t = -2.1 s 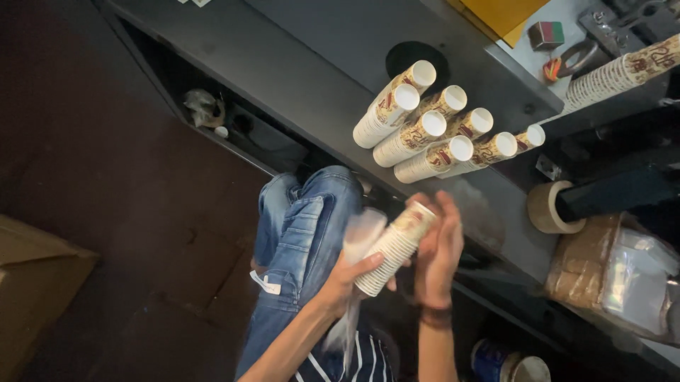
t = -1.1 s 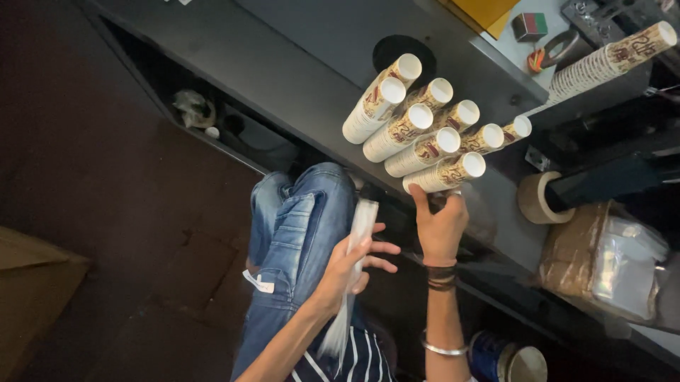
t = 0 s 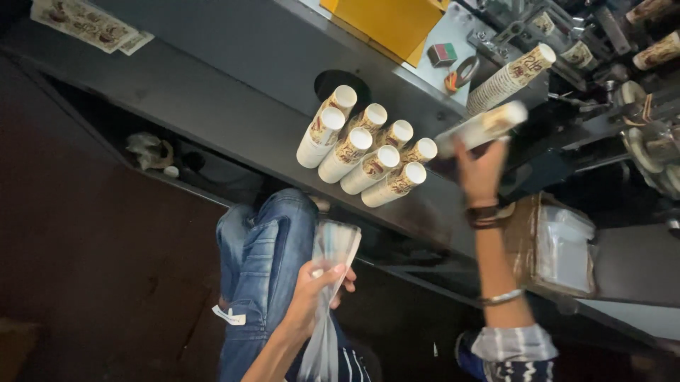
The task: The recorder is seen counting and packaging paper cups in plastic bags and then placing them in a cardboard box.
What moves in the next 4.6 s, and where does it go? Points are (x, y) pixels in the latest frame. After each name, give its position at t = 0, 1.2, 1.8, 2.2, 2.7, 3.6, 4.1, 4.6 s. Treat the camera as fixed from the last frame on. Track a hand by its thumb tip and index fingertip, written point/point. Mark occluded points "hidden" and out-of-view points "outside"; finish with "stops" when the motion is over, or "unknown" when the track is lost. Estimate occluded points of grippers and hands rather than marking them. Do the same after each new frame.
tall stack of paper cups: (512, 79) (515, 174) (509, 158) (528, 149) (541, 152) (477, 195) (485, 194) (541, 192)
right hand: (454, 138)/(479, 123) (438, 201)/(459, 174) (428, 193)/(450, 167) (443, 189)/(465, 163) (462, 182)/(488, 157) (442, 213)/(462, 202) (458, 210)/(486, 193) (491, 203)/(535, 191)

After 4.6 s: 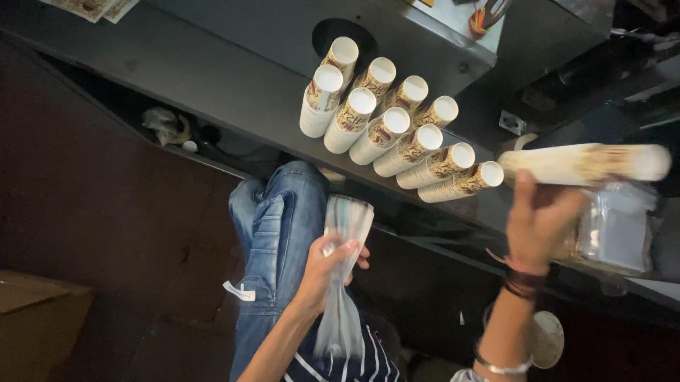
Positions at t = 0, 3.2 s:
tall stack of paper cups: (584, 166) (505, 80)
right hand: (519, 177)/(576, 161) (395, 288)/(398, 288)

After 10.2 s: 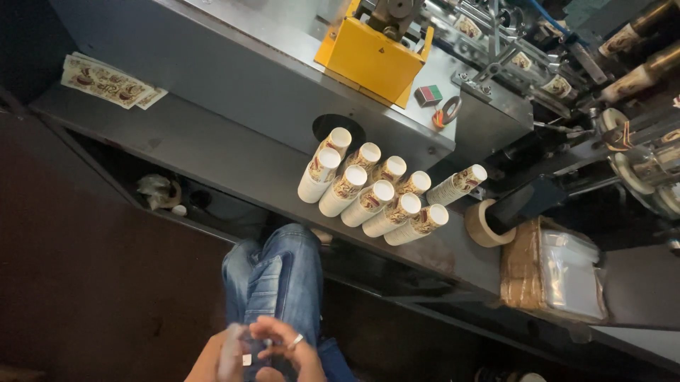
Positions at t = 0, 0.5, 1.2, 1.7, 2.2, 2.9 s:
bundle of clear plastic bags: (231, 353) (261, 354) (236, 335) (248, 334) (332, 368) (395, 298)
short stack of paper cups: (416, 225) (416, 225) (416, 225) (416, 225) (416, 225) (439, 235)
single clear plastic bag: hidden hidden (360, 337) (300, 341) (376, 288) (470, 222)
left hand: (235, 330)/(242, 329) (263, 346)/(258, 326) (246, 338)/(258, 332) (280, 343)/(281, 328) (324, 363)/(327, 358) (406, 249)/(409, 251)
right hand: (258, 364)/(263, 321) (267, 356)/(275, 337) (308, 322)/(303, 331) (316, 307)/(307, 315) (342, 365)/(340, 363) (436, 233)/(439, 224)

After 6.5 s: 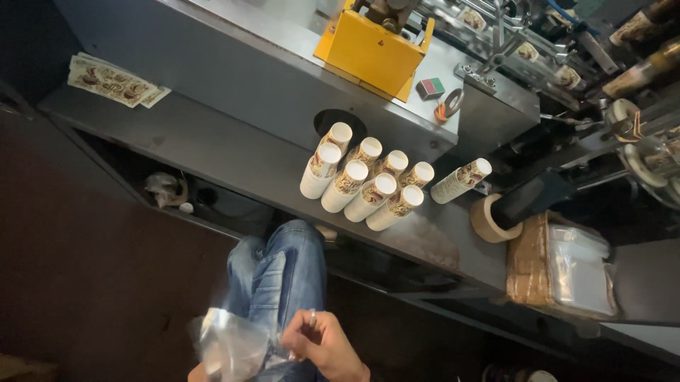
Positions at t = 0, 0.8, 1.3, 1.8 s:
bundle of clear plastic bags: hidden hidden (264, 325) (356, 352)
single clear plastic bag: (276, 359) (279, 356) (298, 351) hidden
right hand: (285, 338)/(286, 344) (283, 331)/(267, 327) (311, 319)/(311, 341) (372, 355)/(370, 351)

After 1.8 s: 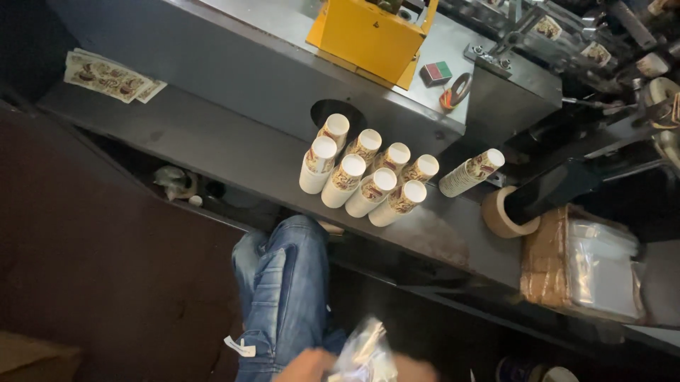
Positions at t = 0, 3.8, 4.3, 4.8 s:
bundle of clear plastic bags: (359, 355) (245, 330) (271, 334) (351, 358)
single clear plastic bag: hidden (280, 352) (303, 350) (331, 303)
left hand: (352, 377)/(358, 367) (256, 342)/(248, 338) (288, 352)/(300, 350) (326, 356)/(325, 351)
right hand: (376, 361)/(373, 356) (286, 344)/(279, 339) (314, 323)/(305, 337) unknown

